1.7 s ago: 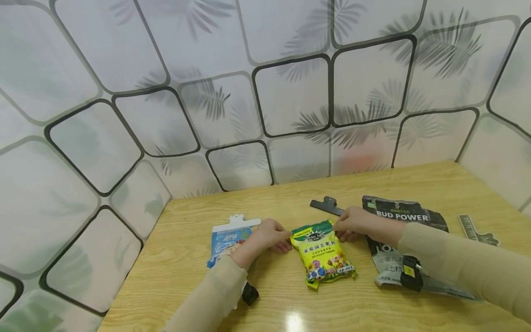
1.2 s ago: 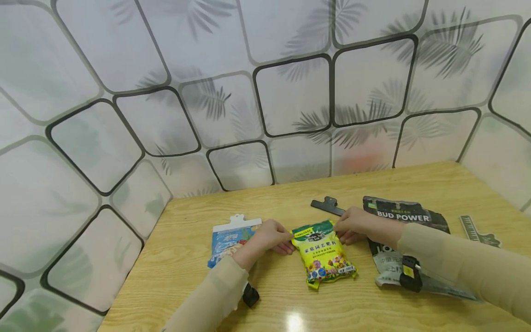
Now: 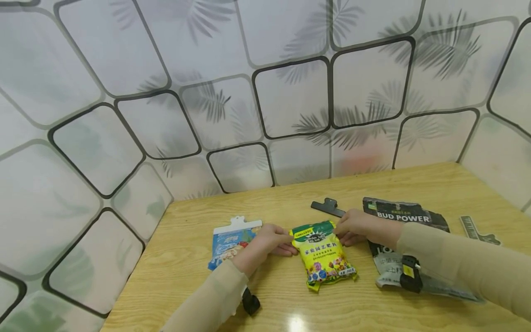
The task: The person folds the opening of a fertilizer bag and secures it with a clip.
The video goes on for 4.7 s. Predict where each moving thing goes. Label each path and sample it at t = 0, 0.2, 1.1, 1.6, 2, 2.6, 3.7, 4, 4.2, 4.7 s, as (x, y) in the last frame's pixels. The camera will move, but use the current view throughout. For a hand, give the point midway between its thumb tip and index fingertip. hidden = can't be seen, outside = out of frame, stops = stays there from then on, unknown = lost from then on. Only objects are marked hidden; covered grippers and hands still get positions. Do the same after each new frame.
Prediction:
yellow and green fertilizer bag: (322, 255) (322, 255) (319, 249) (316, 244) (314, 241) (312, 238) (306, 229) (306, 224) stops
left hand: (295, 238) (295, 238) (292, 233) (289, 226) (287, 223) (285, 219) (282, 213) (281, 210) stops
right hand: (334, 231) (334, 231) (331, 230) (328, 225) (327, 223) (325, 220) (324, 213) stops

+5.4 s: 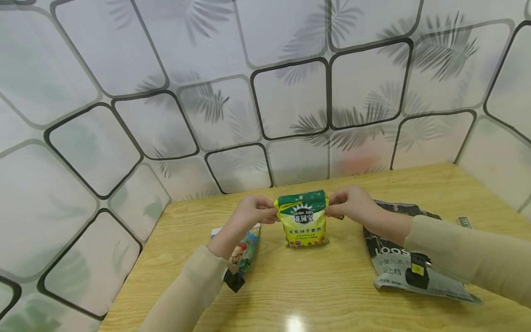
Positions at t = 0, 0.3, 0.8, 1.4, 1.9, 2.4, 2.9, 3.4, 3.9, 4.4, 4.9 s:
right hand: (324, 212) (324, 213) (324, 212) (323, 212) (323, 206) (322, 206) (323, 207) (323, 207) (323, 207) (324, 205) (321, 201)

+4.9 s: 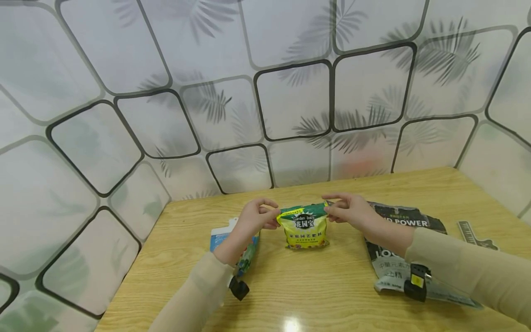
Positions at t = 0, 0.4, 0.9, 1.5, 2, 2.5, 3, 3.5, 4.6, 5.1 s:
left hand: (280, 209) (281, 211) (281, 211) (284, 216) (284, 218) stops
right hand: (322, 203) (320, 204) (321, 210) (320, 211) (320, 214) stops

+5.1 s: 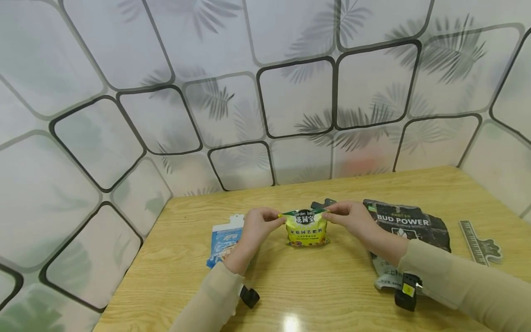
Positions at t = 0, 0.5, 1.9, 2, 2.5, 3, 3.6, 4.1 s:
right hand: (321, 214) (321, 215) (321, 201) (321, 200) (323, 194) (321, 190) stops

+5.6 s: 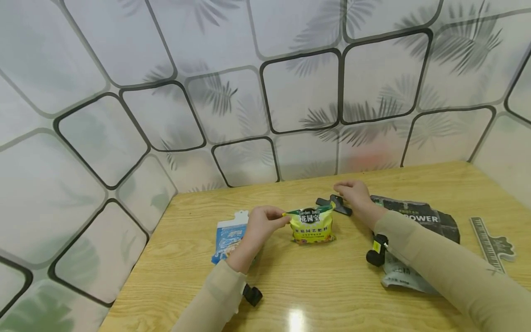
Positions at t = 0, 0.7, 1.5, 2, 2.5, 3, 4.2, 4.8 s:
right hand: (334, 185) (334, 193) (334, 197) (334, 197) (333, 198) (333, 198) (332, 196) (330, 200)

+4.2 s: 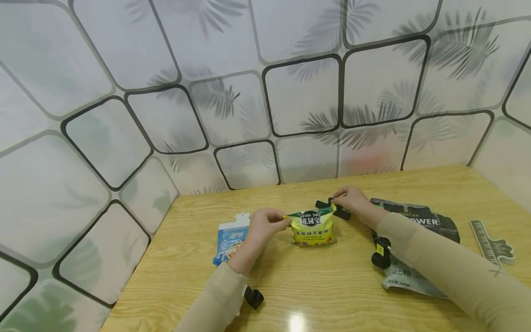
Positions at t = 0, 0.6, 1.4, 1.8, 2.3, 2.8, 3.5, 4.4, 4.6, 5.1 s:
black bag clip: (336, 208) (337, 211) (337, 213) (338, 213) (337, 213) (339, 214) (343, 218) (350, 220) (351, 220) (354, 215)
right hand: (332, 199) (330, 203) (331, 204) (331, 203) (331, 203) (332, 203) (334, 207) (341, 211) (342, 211) (347, 207)

